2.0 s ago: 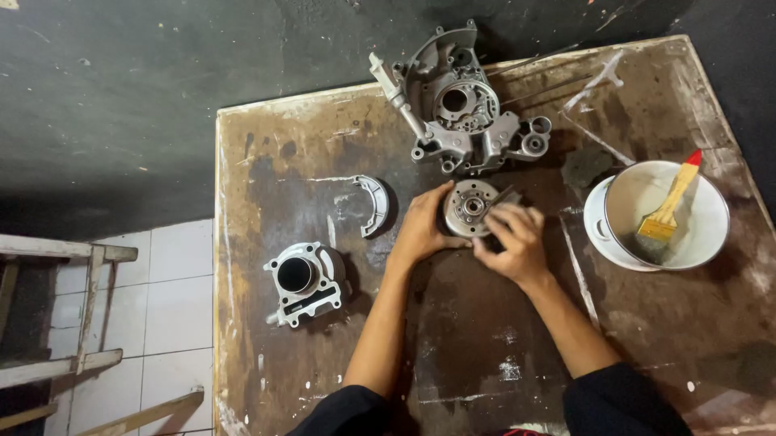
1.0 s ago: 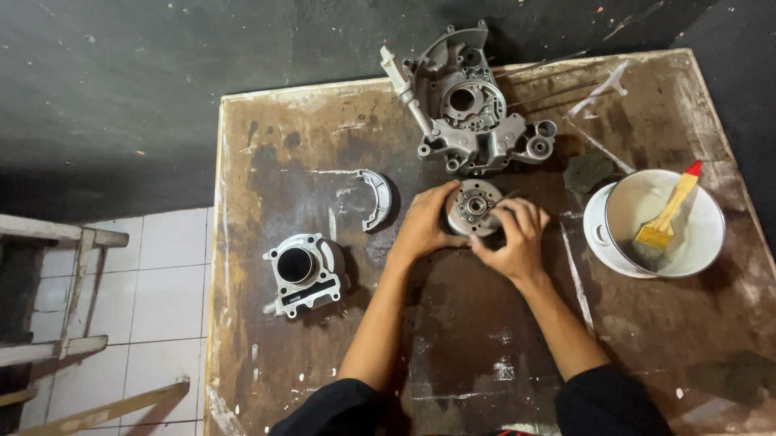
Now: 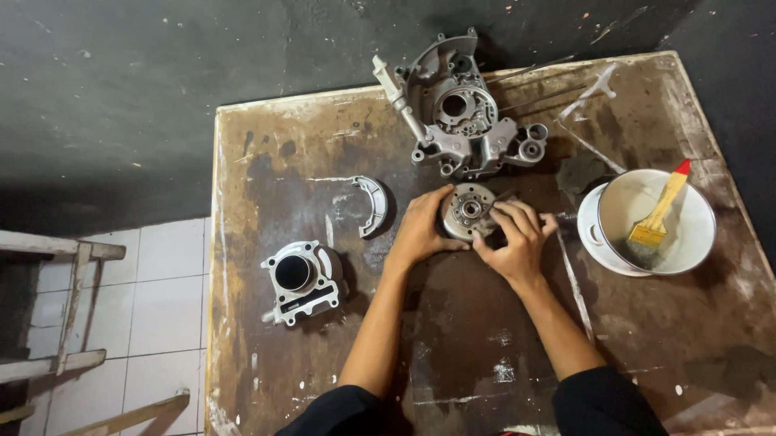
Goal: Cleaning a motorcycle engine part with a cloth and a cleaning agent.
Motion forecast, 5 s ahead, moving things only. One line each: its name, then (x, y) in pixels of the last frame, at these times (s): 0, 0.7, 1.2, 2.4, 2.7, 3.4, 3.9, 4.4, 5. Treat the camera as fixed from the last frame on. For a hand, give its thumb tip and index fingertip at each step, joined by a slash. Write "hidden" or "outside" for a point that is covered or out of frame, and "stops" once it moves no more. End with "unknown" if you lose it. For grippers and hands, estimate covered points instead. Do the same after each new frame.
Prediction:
small grey scrubbing cloth: (495, 214) (483, 226) (484, 224) (489, 217) (487, 211) (484, 219) (492, 220) (487, 221) (488, 229)
right hand: (473, 232)/(491, 213) (461, 252)/(475, 230) (465, 253)/(475, 229) (475, 229)/(490, 208) (469, 235)/(482, 209) (466, 242)/(476, 225) (481, 220)/(489, 211) (475, 230)/(486, 219) (480, 227)/(482, 221)

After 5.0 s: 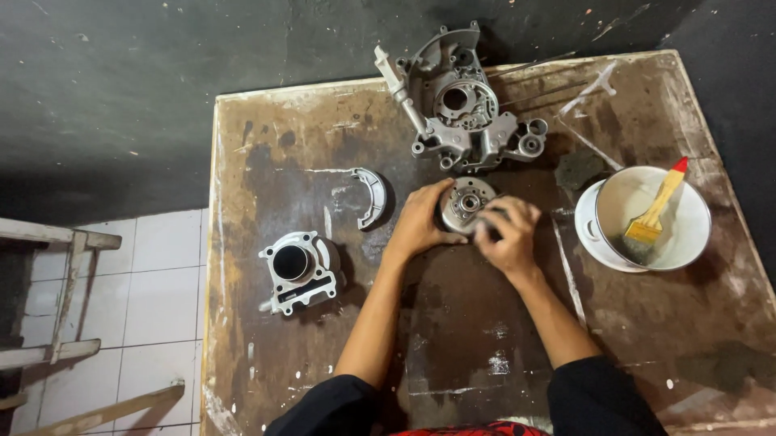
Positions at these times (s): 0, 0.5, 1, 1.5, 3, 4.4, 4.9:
small grey scrubbing cloth: (487, 223) (477, 226) (466, 232) (472, 231) (494, 213) (476, 226) (475, 226)
right hand: (479, 221)/(482, 216) (467, 231)/(471, 224) (458, 247)/(460, 231) (462, 243)/(465, 231) (478, 239)/(481, 217) (465, 249)/(474, 225) (461, 252)/(474, 226)

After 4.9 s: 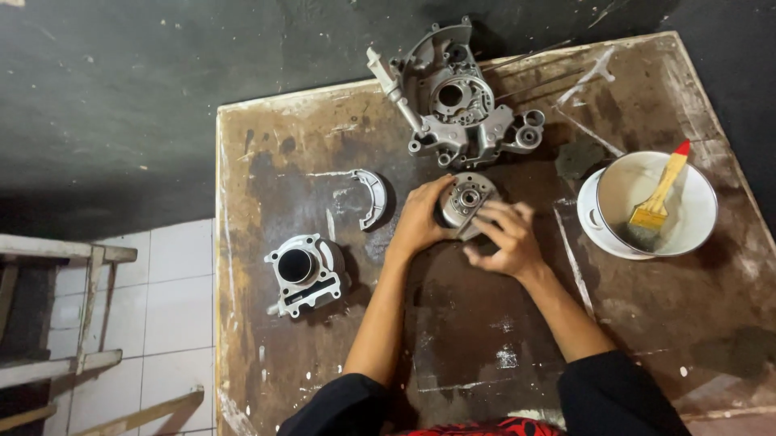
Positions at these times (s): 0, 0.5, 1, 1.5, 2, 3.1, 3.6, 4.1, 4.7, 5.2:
small grey scrubbing cloth: (478, 222) (488, 212) (492, 202) (496, 204) (493, 209) (487, 227) (489, 219) (490, 222) (481, 235) (480, 224)
right hand: (465, 248)/(476, 222) (480, 246)/(484, 213) (478, 233)/(487, 209) (475, 224)/(490, 203) (477, 221)/(493, 202) (468, 235)/(484, 217) (469, 235)/(487, 211) (473, 232)/(489, 212) (463, 244)/(481, 220) (465, 241)/(482, 213)

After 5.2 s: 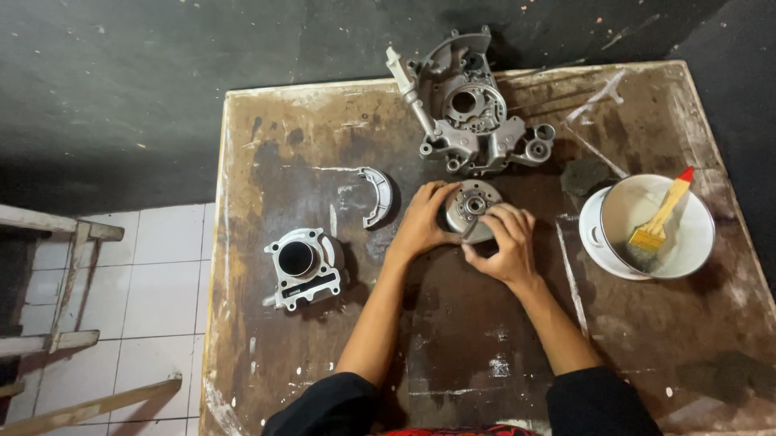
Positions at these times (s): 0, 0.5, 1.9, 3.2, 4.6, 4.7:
small grey scrubbing cloth: (480, 230) (486, 228) (492, 218) (496, 214) (489, 221) (489, 220)
right hand: (464, 245)/(482, 219) (469, 235)/(489, 219) (488, 224)/(495, 211) (497, 220)/(496, 210) (485, 227)/(494, 211) (483, 231)/(494, 216)

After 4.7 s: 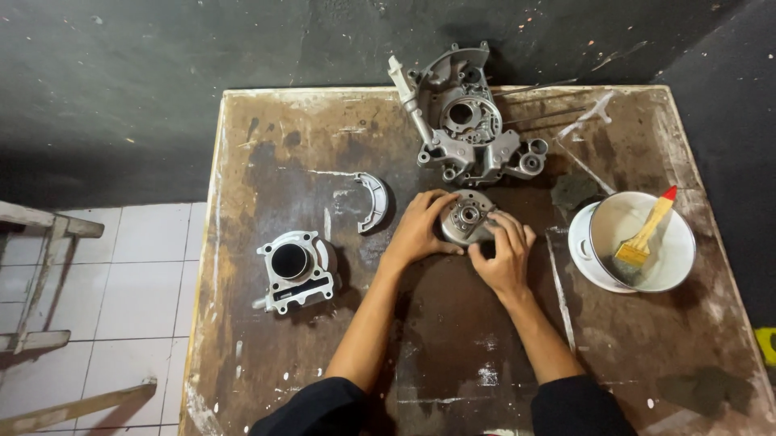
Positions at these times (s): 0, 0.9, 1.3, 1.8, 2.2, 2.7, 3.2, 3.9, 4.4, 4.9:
small grey scrubbing cloth: (483, 230) (486, 227) (483, 231) (490, 223) (489, 215) (494, 211) (495, 215) (497, 210) (499, 216) (483, 246)
right hand: (476, 240)/(487, 227) (484, 235)/(489, 221) (471, 242)/(484, 225) (480, 234)/(488, 227) (469, 241)/(485, 216) (463, 246)/(487, 219) (458, 251)/(484, 221) (453, 248)/(489, 213) (454, 251)/(487, 218) (496, 250)/(485, 244)

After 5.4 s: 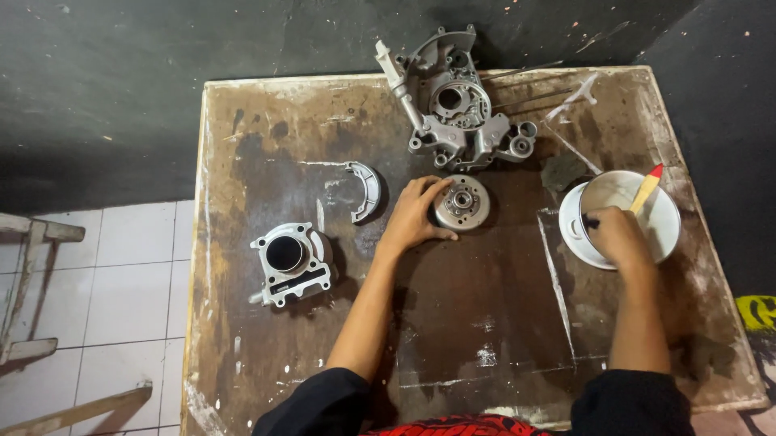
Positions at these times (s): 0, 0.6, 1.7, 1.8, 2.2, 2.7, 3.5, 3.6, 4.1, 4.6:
small grey scrubbing cloth: (590, 222) (603, 211) (583, 187) (512, 192) (461, 194) (469, 190) (454, 193) stops
yellow paintbrush with red tip: (643, 194) (631, 183) (628, 199) stops
left hand: (453, 240)/(448, 180) (453, 239)/(448, 179) (452, 240)/(448, 179) (453, 241)/(448, 179) (452, 236)/(433, 168) (455, 232)/(437, 165) (450, 226)/(437, 164) stops
right hand: (592, 230)/(583, 215) (598, 217)/(607, 195) (577, 197)/(577, 186) (512, 204)/(514, 179) (450, 215)/(461, 188) (459, 203)/(470, 181) (444, 211)/(453, 188) (445, 212)/(455, 192) (440, 214)/(448, 195) (444, 208)/(455, 184)

